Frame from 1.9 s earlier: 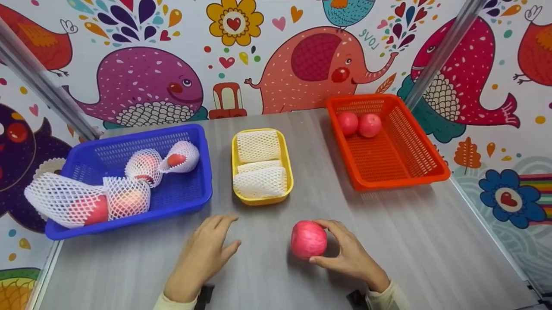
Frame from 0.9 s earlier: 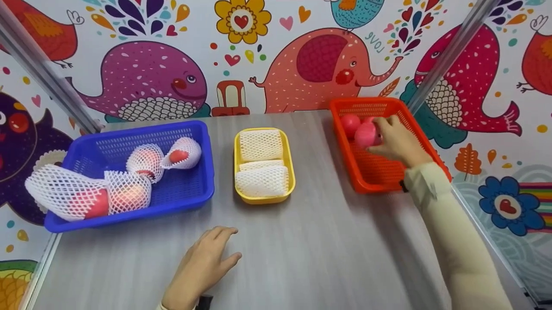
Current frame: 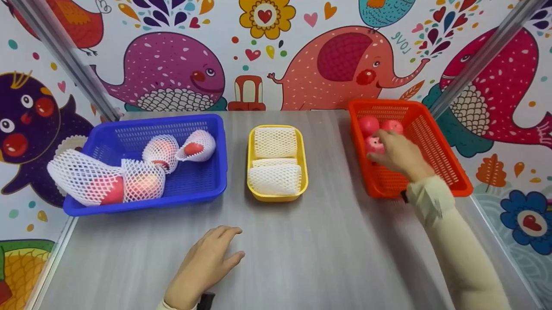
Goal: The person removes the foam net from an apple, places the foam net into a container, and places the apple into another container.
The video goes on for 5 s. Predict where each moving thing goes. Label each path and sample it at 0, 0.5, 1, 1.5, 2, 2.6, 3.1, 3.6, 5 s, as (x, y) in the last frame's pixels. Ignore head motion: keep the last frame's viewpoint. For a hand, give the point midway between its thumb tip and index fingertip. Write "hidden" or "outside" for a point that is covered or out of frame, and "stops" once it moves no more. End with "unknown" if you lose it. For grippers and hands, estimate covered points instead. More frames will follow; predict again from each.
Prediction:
orange-red apple: (197, 147) (197, 147) (197, 147) (197, 147) (202, 149) (204, 148) (202, 141) (223, 163) (288, 255)
white foam net: (202, 143) (202, 143) (202, 143) (202, 143) (207, 145) (208, 143) (205, 138) (227, 161) (287, 257)
left hand: (243, 246) (252, 245) (243, 210) (205, 134) (204, 154) (206, 153) (202, 146) (224, 166) (289, 258)
right hand: (368, 151) (344, 231) (341, 244) (339, 249) (339, 252) (336, 254) (333, 252) (331, 253) (305, 256)

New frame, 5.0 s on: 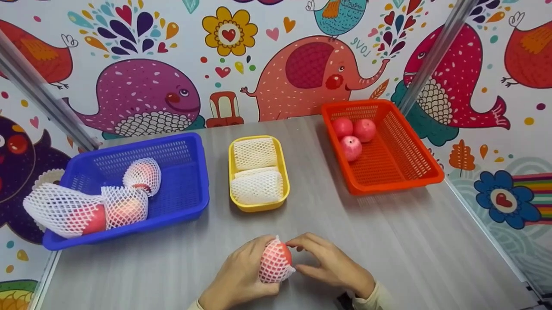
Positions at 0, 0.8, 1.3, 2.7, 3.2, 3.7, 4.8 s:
orange-red apple: (275, 261) (285, 263) (287, 258) (310, 252) (309, 251) (304, 252) (376, 139)
white foam net: (273, 262) (281, 265) (276, 260) (258, 157) (253, 159) stops
left hand: (276, 263) (285, 267) (276, 263) (249, 163) (231, 231) (230, 258) (229, 263)
right hand: (291, 259) (289, 266) (294, 259) (315, 257) (314, 256) (312, 253) (375, 144)

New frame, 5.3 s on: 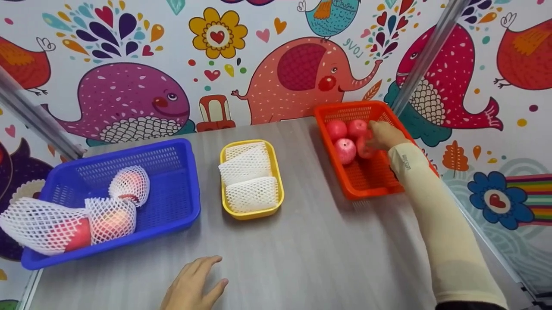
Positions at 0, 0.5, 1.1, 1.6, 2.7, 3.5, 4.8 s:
orange-red apple: (367, 146) (375, 157) stops
red apple with green stem end: (129, 185) (129, 185) (129, 185) (129, 185) (134, 182) (157, 161) (278, 276)
white foam net: (128, 187) (128, 187) (128, 187) (128, 187) (137, 185) (159, 159) (279, 277)
left hand: (225, 276) (229, 267) (226, 265) (198, 230) (130, 189) (154, 167) (275, 283)
right hand: (362, 141) (344, 174) (320, 248) (326, 248) (319, 259) (317, 258) (293, 277)

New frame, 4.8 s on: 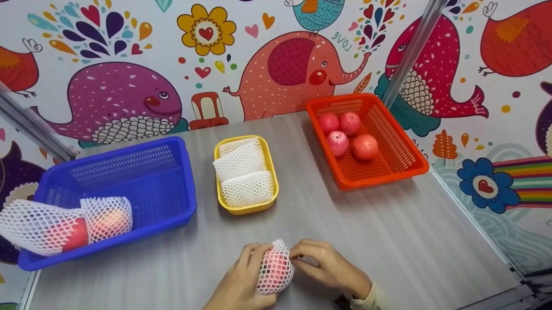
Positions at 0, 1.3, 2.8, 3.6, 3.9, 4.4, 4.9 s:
red apple with green stem end: (274, 267) (304, 250) (313, 252) (324, 223) (353, 164) stops
white foam net: (275, 268) (278, 251) (241, 163) stops
left hand: (272, 274) (255, 254) (238, 201) (238, 268) (237, 269) (231, 274) (228, 274)
right hand: (290, 267) (304, 256) (313, 258) (326, 227) (351, 170) (348, 167) (348, 167)

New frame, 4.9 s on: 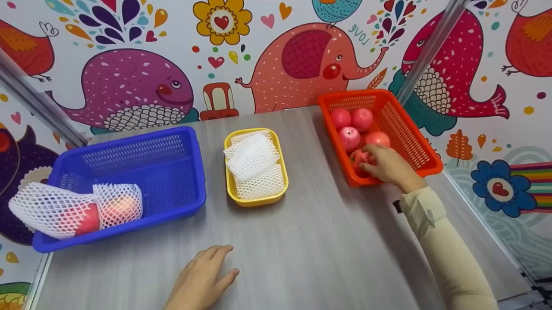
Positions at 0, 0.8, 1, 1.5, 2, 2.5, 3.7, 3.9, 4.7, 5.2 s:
red and yellow apple: (121, 208) (121, 208) (121, 208) (121, 208) (128, 202) (142, 198) (245, 251) (260, 261) (289, 265) (299, 251)
white foam net: (118, 204) (118, 204) (118, 204) (118, 204) (132, 200) (147, 194) (250, 247) (264, 258) (293, 262) (299, 252)
left hand: (236, 265) (241, 263) (232, 253) (139, 194) (129, 209) (145, 192) (242, 253) (256, 263) (284, 263) (280, 253)
right hand: (360, 164) (321, 240) (318, 243) (315, 246) (315, 250) (319, 251) (314, 253) (310, 254) (288, 266) (297, 256)

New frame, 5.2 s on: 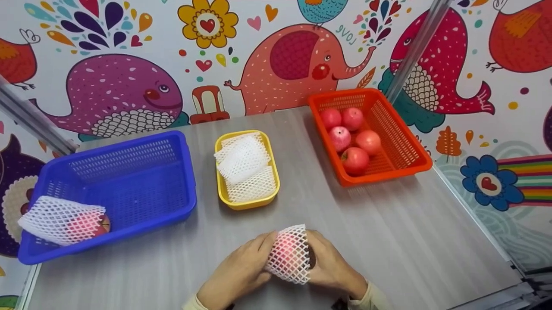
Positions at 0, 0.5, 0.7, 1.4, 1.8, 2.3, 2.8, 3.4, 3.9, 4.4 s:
red and yellow apple: (289, 253) (302, 242) (314, 238) (313, 243) (319, 244) (325, 237) (323, 232) (389, 153) (382, 160) (380, 162)
white foam net: (290, 254) (287, 245) (270, 226) (251, 149) (250, 155) (242, 153) stops
left hand: (272, 255) (257, 259) (240, 236) (235, 158) (236, 173) (226, 208) (225, 264) (221, 269) (219, 270) (212, 267)
right hand: (289, 257) (306, 246) (315, 243) (314, 247) (319, 248) (326, 243) (326, 236) (386, 158) (380, 166) (379, 163)

